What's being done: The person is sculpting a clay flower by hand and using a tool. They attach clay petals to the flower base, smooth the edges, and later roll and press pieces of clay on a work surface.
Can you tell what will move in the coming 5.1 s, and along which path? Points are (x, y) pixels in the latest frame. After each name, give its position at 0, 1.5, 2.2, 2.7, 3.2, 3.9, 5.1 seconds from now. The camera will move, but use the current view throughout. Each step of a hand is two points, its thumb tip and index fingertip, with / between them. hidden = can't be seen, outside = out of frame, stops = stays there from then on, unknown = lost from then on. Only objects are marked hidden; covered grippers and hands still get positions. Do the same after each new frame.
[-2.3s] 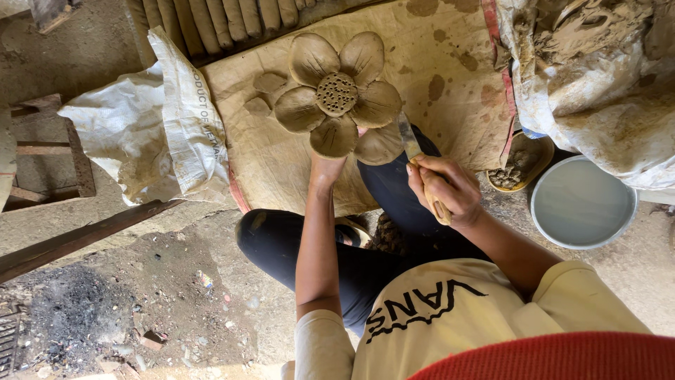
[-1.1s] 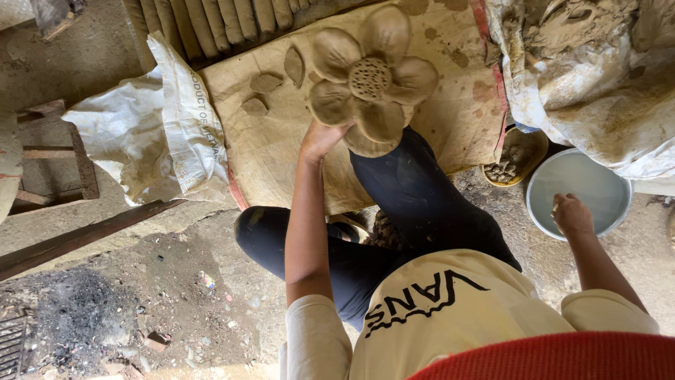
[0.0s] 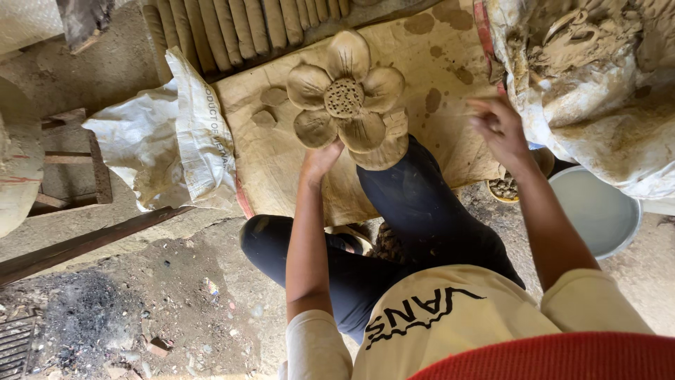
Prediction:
clay flower sculpture: (345, 100) (320, 96) (334, 101) (369, 107) (395, 104) (413, 73) outside
left hand: (350, 134)/(348, 115) (338, 126)/(332, 118) (345, 130)/(342, 119) (363, 144)/(353, 124) (374, 138)/(368, 109) (337, 119)/(336, 111) (376, 94)/(369, 104)
right hand: (472, 128)/(468, 116) (397, 165)/(418, 120) (403, 99)/(395, 99) (413, 135)/(405, 81) (390, 130)/(390, 113) (405, 105)/(404, 82) outside

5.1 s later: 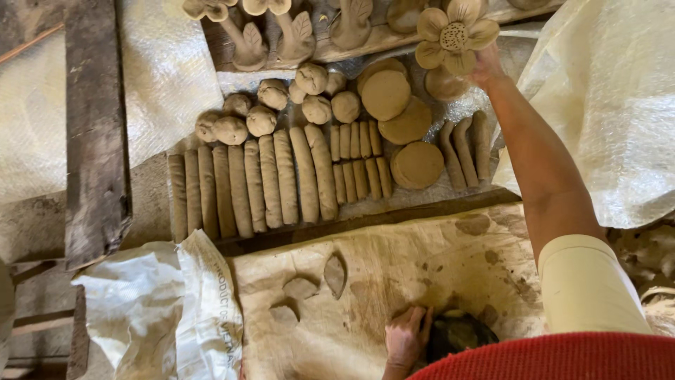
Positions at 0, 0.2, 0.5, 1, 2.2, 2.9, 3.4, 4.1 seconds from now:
clay flower sculpture: (454, 41) (450, 36) (447, 33) (450, 18) hidden hidden hidden hidden
round clay disc: (420, 165) (420, 165) (420, 165) (420, 165) (420, 165) (420, 153) (420, 147) (423, 147)
left hand: (431, 309)/(423, 319) (430, 307)/(421, 317) (426, 307)/(418, 317) (426, 309)/(417, 318) (431, 291)/(425, 290) outside outside outside
right hand: (454, 46)/(452, 34) (457, 27)/(454, 24) (443, 48)/(450, 24) (435, 32)/(445, 16) (473, 180)/(472, 175) (410, 169)/(438, 132) (408, 163)/(439, 135) (406, 162)/(441, 128)

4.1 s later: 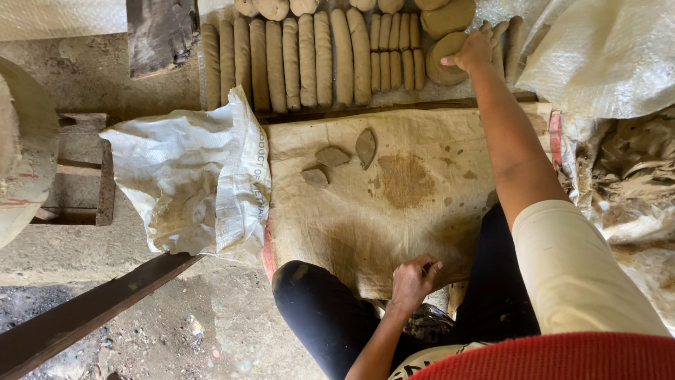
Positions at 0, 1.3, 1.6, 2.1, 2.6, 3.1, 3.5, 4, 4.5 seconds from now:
round clay disc: (450, 57) (418, 186) (418, 190) (419, 184) (417, 185) (422, 185) (419, 182) stops
left hand: (440, 265)/(435, 265) (423, 257)/(422, 253) (417, 214)/(423, 191) (412, 204)/(422, 183) (412, 201)/(421, 182) (380, 209)/(373, 187) (379, 209)/(371, 188) (379, 208)/(370, 189) (375, 214)/(370, 190)
right hand: (437, 61)/(478, 29) (427, 197)/(417, 158) (436, 211)/(407, 164) (436, 209)/(434, 165) (432, 201)/(440, 196) (421, 209)/(413, 162) (412, 203)/(407, 160) (395, 190)/(405, 165) (398, 165)/(407, 157)

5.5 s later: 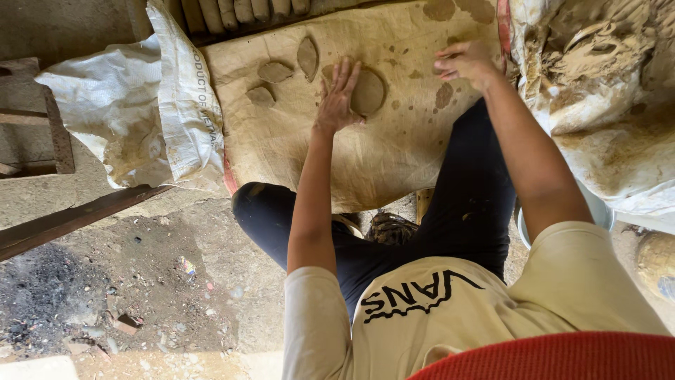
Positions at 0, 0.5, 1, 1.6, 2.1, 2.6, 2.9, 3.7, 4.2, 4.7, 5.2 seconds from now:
round clay disc: (364, 92) (354, 86) (355, 86) (352, 84) (349, 86) (351, 88) (353, 88) (350, 90) (348, 84) stops
left hand: (364, 123)/(355, 63) (379, 108)/(329, 69) (366, 112)/(330, 78) (367, 111)/(327, 77) (365, 110)/(329, 75) (366, 109)/(331, 78) (368, 113)/(327, 76) (366, 114)/(324, 75) (357, 106)/(324, 75) stops
right hand: (439, 61)/(441, 57) (382, 66)/(379, 60) (354, 86)/(353, 61) (358, 69)/(348, 59) (348, 87)/(346, 53) (355, 74)/(351, 64) (359, 77)/(362, 68) (359, 75)/(353, 71) (353, 71)/(339, 57) (351, 74)/(343, 59) (360, 67)/(350, 57)

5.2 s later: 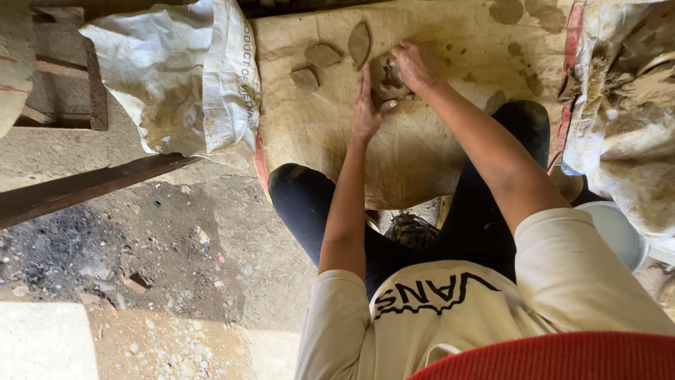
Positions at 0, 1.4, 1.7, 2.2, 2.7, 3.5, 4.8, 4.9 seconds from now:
round clay disc: (389, 78) (390, 80) (386, 81) (384, 93) (383, 85) (384, 85) (397, 78) (402, 63)
left hand: (399, 105)/(365, 65) (398, 109)/(364, 69) (394, 105)/(359, 70) (396, 110)/(357, 72) (389, 107)/(360, 72) (387, 108)/(356, 74) (386, 120)/(353, 83) (371, 118)/(340, 85)
right hand: (404, 63)/(395, 51) (391, 62)/(394, 56) (384, 85)/(380, 52) (382, 77)/(386, 66) (382, 89)/(386, 55) (386, 72)/(385, 56) (391, 60)/(390, 52) (394, 47)/(393, 38)

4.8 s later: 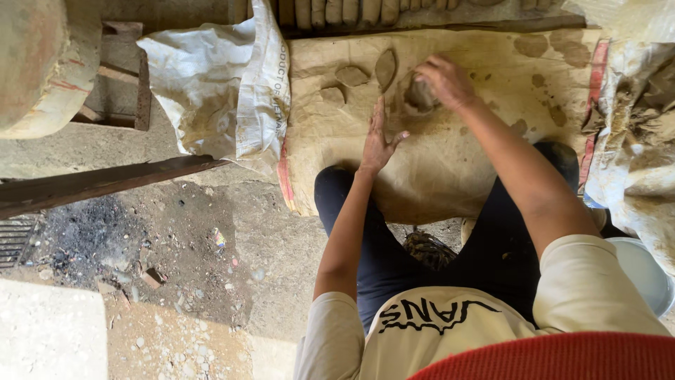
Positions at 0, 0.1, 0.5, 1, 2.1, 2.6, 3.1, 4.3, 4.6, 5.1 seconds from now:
round clay disc: (421, 94) (426, 81) (429, 67) stops
curved clay stem: hidden hidden outside hidden outside (514, 33) (439, 159) (415, 186) (421, 188) (415, 199)
pointed clay leaf: (386, 69) (386, 69) (381, 73) (358, 62) (379, 47) stops
left hand: (408, 134)/(378, 96) (393, 131)/(366, 98) (352, 108)/(315, 88) (428, 153)/(425, 68) (403, 144)/(396, 123) (446, 124)/(435, 100) (448, 164)/(438, 148) (420, 179)/(430, 168) (425, 185)/(435, 175) (420, 198)/(428, 186)
right hand: (416, 77)/(415, 70) (420, 65)/(419, 57) (372, 74)/(388, 65) (350, 63)/(354, 36) outside (530, 62)/(513, 56) (463, 169)/(456, 143) (454, 177)/(455, 178) (451, 193)/(447, 195) (439, 204)/(442, 208)

